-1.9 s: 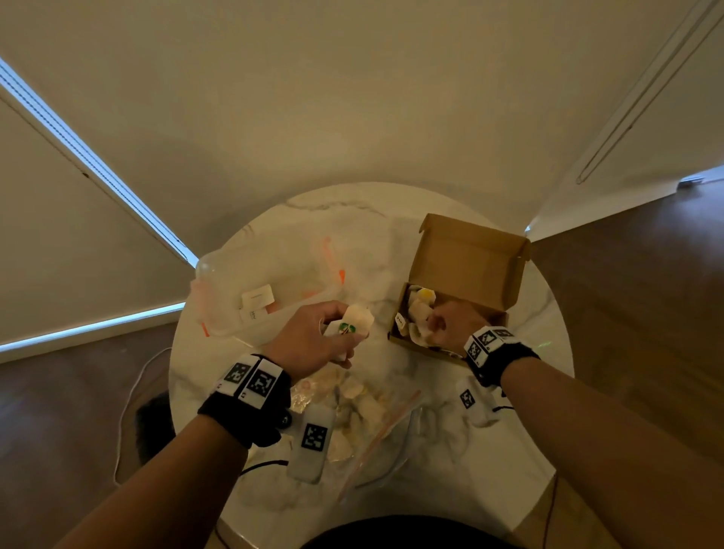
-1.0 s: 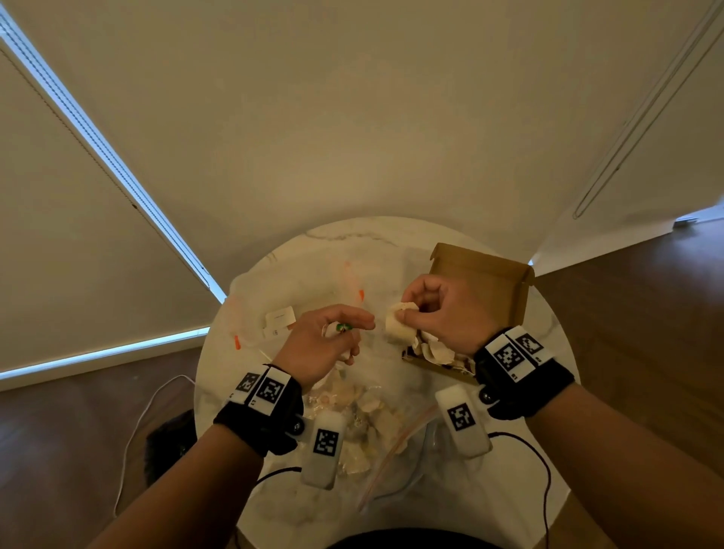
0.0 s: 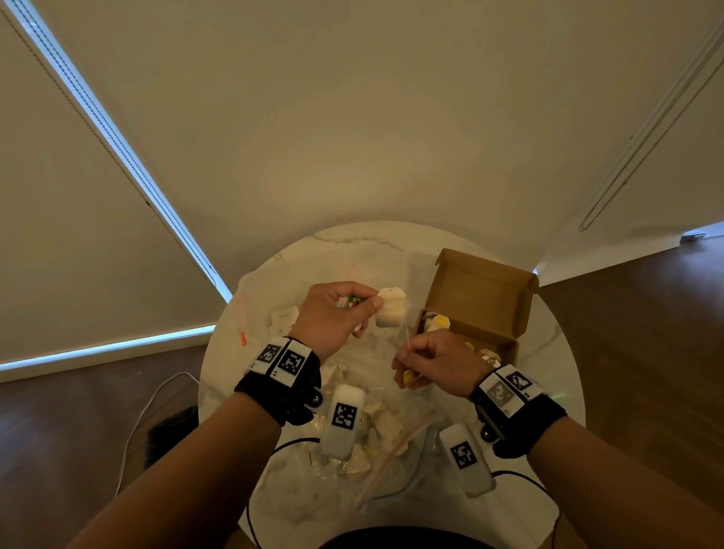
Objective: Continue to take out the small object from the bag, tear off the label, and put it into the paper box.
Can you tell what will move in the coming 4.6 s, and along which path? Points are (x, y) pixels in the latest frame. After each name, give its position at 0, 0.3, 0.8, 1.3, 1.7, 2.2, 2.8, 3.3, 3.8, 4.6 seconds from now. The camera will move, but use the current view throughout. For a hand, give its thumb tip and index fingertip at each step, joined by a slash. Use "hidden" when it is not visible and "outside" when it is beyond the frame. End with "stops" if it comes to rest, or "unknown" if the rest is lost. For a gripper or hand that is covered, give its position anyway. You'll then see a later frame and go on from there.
white tea bag with yellow tag: (391, 307) (391, 304) (390, 337) (385, 326) (379, 312) (374, 295) (389, 290) (382, 290) (391, 307) (392, 327)
green and white paper label: (354, 300) (354, 298) (359, 326) hidden hidden hidden hidden hidden hidden hidden
left hand: (377, 298)/(379, 300) (378, 298)/(378, 299) (382, 326)/(380, 332) (380, 311)/(375, 317) (370, 303)/(367, 306) (362, 289)/(362, 293) (374, 274)/(375, 276) (369, 281)/(370, 285) (378, 295)/(376, 299) (382, 315)/(380, 321)
right hand: (399, 352)/(396, 367) (406, 360)/(394, 355) (401, 265)/(397, 261) (387, 296)/(379, 278) (394, 327)/(388, 324) (387, 354)/(399, 341) (390, 357)/(390, 355) (398, 344)/(396, 353) (395, 333)/(397, 328) (396, 292)/(397, 301)

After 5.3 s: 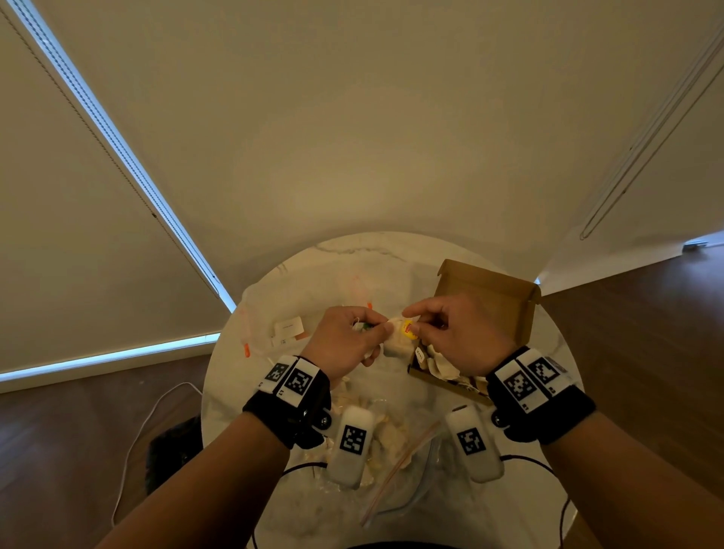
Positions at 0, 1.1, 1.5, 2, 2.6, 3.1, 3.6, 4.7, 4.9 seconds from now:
white tea bag with yellow tag: (397, 338) (395, 325) (393, 323) (391, 321) (442, 317) (439, 339) hidden hidden hidden
white tea bag with yellow tag: hidden (365, 339) (365, 336) (358, 333) (365, 336) (385, 344) (396, 326) (380, 324) (387, 309)
green and white paper label: hidden (373, 326) (372, 325) (403, 335) (449, 313) hidden hidden hidden hidden
left hand: (390, 325)/(389, 331) (356, 282)/(397, 314) (349, 282)/(389, 311) (348, 278)/(396, 313) (377, 313)/(383, 313) (381, 334)/(391, 331) (387, 322)/(387, 313) (378, 328)/(382, 309) (382, 317)/(382, 296)
right hand: (410, 323)/(401, 315) (406, 299)/(407, 303) (371, 325)/(375, 321) (409, 335)/(410, 328) (445, 310)/(441, 303) (466, 338)/(460, 338) (423, 330)/(418, 322) (394, 338)/(391, 348) (392, 350)/(387, 360)

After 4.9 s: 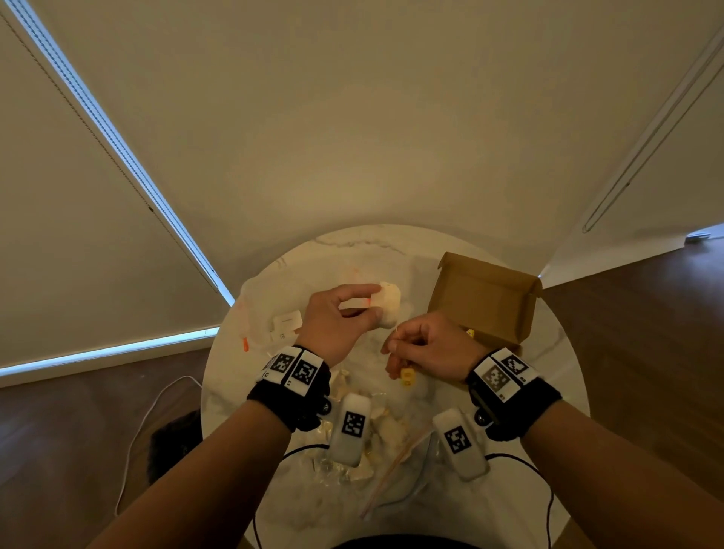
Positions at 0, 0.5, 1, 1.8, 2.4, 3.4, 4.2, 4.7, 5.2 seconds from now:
white tea bag with yellow tag: (386, 302) (380, 289) (382, 285) (400, 329) (403, 334) (404, 331) (402, 327) (404, 326) (398, 331)
left hand: (381, 310)/(381, 289) (383, 304)/(376, 277) (385, 296)/(376, 267) (402, 341)/(399, 314) (407, 343)/(405, 319) (403, 338)/(405, 311) (401, 340)/(404, 305) (404, 343)/(403, 306) (397, 316)/(398, 308)
right hand: (391, 343)/(386, 354) (400, 362)/(376, 360) (390, 358)/(381, 354) (409, 305)/(401, 306) (411, 300)/(406, 301) (419, 317)/(409, 309) (415, 313)/(408, 305) (410, 315)/(411, 311) (407, 316)/(412, 314)

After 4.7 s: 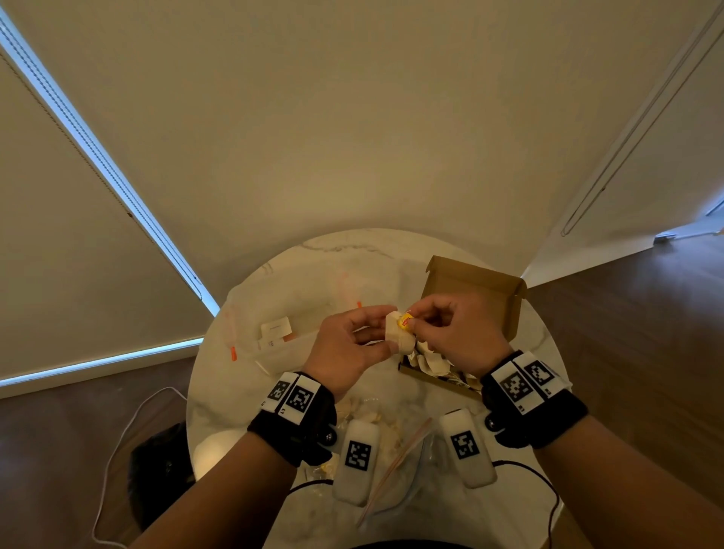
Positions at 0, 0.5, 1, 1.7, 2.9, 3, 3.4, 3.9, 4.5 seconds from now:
white tea bag with yellow tag: (399, 332) (393, 337) (395, 337) (443, 344) (440, 367) (440, 367) (440, 367) (440, 367) hidden
clear zip bag of tea bags: (385, 441) (385, 441) (385, 441) (385, 441) (366, 452) (366, 449) (362, 449) (360, 444) (372, 455)
left hand: (399, 349)/(397, 311) (391, 322)/(392, 314) (391, 320)/(393, 313) (356, 351)/(363, 351) (350, 435)/(370, 417) (352, 435)/(373, 418) (353, 434)/(373, 419) (345, 418)/(359, 400) (388, 402)/(388, 342)
right hand: (404, 320)/(404, 316) (401, 321)/(406, 319) (398, 319)/(398, 311) (445, 331)/(448, 334) (388, 438)/(385, 433) (388, 455)/(369, 439) (374, 438)/(367, 423) (381, 443)/(372, 442) (395, 355)/(386, 343)

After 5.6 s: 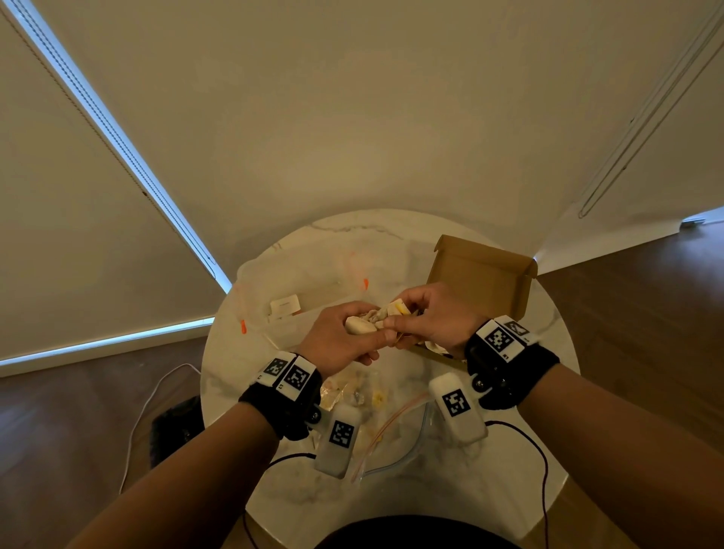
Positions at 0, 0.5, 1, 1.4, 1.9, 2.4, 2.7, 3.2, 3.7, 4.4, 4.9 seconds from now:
white tea bag with yellow tag: (397, 308) (394, 309) (402, 305) (398, 301) (395, 301) (398, 297) (402, 292) (401, 296) (396, 297) (462, 311) hidden
white tea bag with string: (373, 320) (374, 320) (376, 319) (378, 317) (373, 313) (363, 309) (364, 310) (352, 303) (359, 304) (353, 304) (356, 294)
white tea bag: (358, 325) (352, 318) (353, 319) (355, 317) (351, 313) (346, 311) (343, 309) (339, 309) (346, 309) (342, 309) (347, 295)
green and white paper label: hidden (405, 325) (394, 319) (406, 329) (404, 329) (401, 334) (400, 329) (392, 343) (384, 358) stops
left hand: (392, 331)/(386, 317) (385, 322)/(380, 317) (388, 321)/(384, 317) (389, 320)/(384, 316) (383, 315)/(378, 313) (376, 314)/(376, 314) (374, 311)/(375, 312) (380, 300)/(368, 311) (387, 306)/(379, 313) (379, 303)/(375, 314) (369, 306)/(376, 292)
right hand: (385, 323)/(385, 317) (397, 308)/(390, 312) (407, 296)/(399, 301) (407, 289)/(399, 293) (404, 289)/(396, 296) (409, 292)/(406, 296) (414, 285)/(408, 291) (410, 286)/(401, 288) (402, 290)/(394, 289) (469, 307)/(468, 302) (418, 292)/(417, 296)

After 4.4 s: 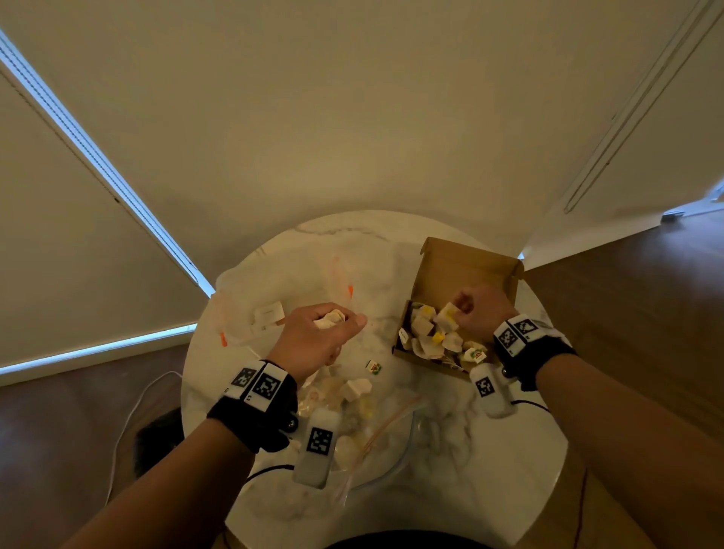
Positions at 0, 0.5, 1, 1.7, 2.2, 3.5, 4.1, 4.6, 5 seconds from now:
white tea bag with string: (335, 317) (339, 305) (330, 315) (334, 320) (341, 318) (354, 308) (357, 297) (354, 279) (362, 276)
white tea bag: (324, 323) (329, 307) (325, 297) (319, 296) (315, 295) (313, 299) (317, 290) (314, 271) (320, 269)
left hand: (362, 315)/(359, 326) (352, 318)/(359, 303) (330, 298)/(349, 288) (318, 282)/(354, 289) (329, 294)/(340, 291) (339, 293)/(341, 298) (344, 283)/(348, 286) (339, 265)/(342, 269) (345, 263)/(349, 267)
right hand: (456, 313)/(455, 307) (403, 300)/(403, 304) (354, 300)/(354, 292) (330, 311)/(328, 297) (346, 300)/(346, 300) (377, 308)/(379, 313) (364, 340)/(363, 347) (365, 364)/(350, 357) (372, 355)/(370, 350)

